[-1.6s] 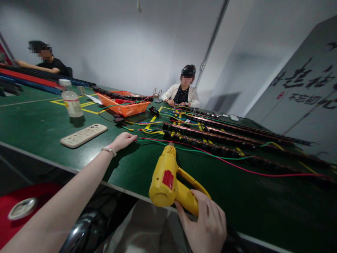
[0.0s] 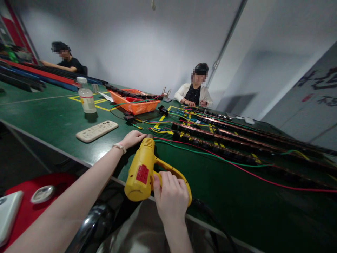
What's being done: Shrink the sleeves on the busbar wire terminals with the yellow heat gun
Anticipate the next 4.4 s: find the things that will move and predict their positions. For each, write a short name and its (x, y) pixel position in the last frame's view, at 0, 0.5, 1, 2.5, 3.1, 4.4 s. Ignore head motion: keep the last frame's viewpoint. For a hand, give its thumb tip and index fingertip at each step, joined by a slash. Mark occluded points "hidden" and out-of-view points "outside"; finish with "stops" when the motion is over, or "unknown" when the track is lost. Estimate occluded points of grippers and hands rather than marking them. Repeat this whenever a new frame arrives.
yellow heat gun: (146, 175) (170, 180) (189, 186) (148, 176) (179, 184) (172, 185)
right hand: (157, 176)/(159, 178) (185, 185)/(184, 185) (208, 197)/(204, 193) (164, 178)/(162, 179) (197, 190)/(194, 189) (185, 203)/(192, 194)

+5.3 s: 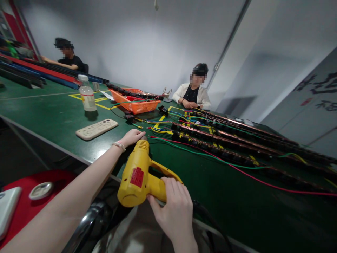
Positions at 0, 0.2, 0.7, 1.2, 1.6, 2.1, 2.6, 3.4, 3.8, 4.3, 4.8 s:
yellow heat gun: (140, 178) (145, 178) (183, 183) (187, 185) (184, 187) (180, 176) (162, 171) (150, 171) (161, 175) (183, 179) (183, 178)
green wire with ring terminal: (205, 155) (205, 154) (207, 155) (205, 168) (198, 170) stops
left hand: (146, 133)/(138, 140) (146, 134)/(139, 140) (150, 140)/(151, 139) (153, 155)/(158, 158) (153, 140)/(157, 138) (154, 130)/(151, 135) (151, 130)/(146, 138) (151, 130)/(145, 138) (151, 130)/(144, 137) (151, 130)/(144, 138) (152, 131)/(146, 139)
right hand: (151, 192)/(162, 180) (156, 192)/(166, 181) (191, 203)/(204, 194) (194, 204)/(209, 196) (194, 208)/(205, 196) (187, 194)/(198, 186) (169, 187)/(180, 178) (159, 187)/(171, 175) (171, 191)/(182, 180) (194, 198)/(206, 188) (195, 205)/(209, 191)

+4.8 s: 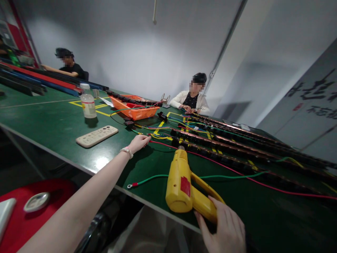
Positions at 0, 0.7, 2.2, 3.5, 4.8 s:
yellow heat gun: (184, 186) (155, 180) (184, 186) (170, 181) (153, 183)
right hand: (197, 213)/(211, 198) (169, 203)/(181, 188) (199, 215)/(213, 201) (181, 208)/(196, 197) (168, 208)/(180, 194)

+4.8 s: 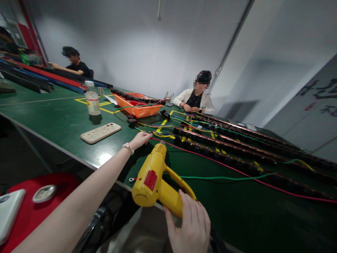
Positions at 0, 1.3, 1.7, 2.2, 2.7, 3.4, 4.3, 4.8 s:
yellow heat gun: (154, 181) (187, 188) (168, 183) (147, 178) (147, 178) (149, 180) (156, 183) (176, 185)
right hand: (168, 206)/(182, 192) (209, 214)/(211, 214) (176, 205)/(190, 199) (154, 198)/(169, 189) (155, 197)/(169, 189) (159, 199)/(172, 190) (165, 203)/(179, 193) (187, 205)/(201, 197)

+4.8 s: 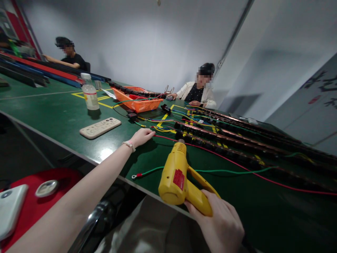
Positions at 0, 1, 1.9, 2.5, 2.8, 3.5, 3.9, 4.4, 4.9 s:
yellow heat gun: (179, 180) (162, 175) (150, 175) (164, 177) (179, 179) (190, 179) (179, 176) (154, 174) (160, 176)
left hand: (156, 133)/(149, 139) (155, 135)/(150, 142) (156, 134)/(149, 140) (155, 141)/(150, 142) (156, 140)/(151, 142) (154, 141)/(154, 141) (155, 139)/(155, 141) (155, 138)/(155, 138) (154, 136)/(157, 138)
right hand: (190, 199)/(203, 191) (171, 193)/(184, 188) (159, 194)/(173, 184) (174, 196)/(187, 186) (190, 198)/(201, 187) (204, 193)/(203, 185) (190, 183)/(191, 185) (167, 177)/(168, 182) (176, 177)/(173, 178)

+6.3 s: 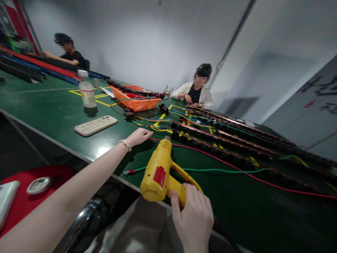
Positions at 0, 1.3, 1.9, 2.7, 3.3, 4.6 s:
yellow heat gun: (161, 176) (144, 178) (176, 179) (140, 174) (150, 176) (156, 172)
red wire with terminal: (232, 166) (230, 165) (231, 166) (228, 163) (225, 162) (228, 163)
right hand: (174, 191)/(182, 188) (154, 194)/(168, 184) (183, 198)/(198, 191) (147, 192)/(163, 184) (157, 193)/(172, 184) (162, 191)/(177, 185)

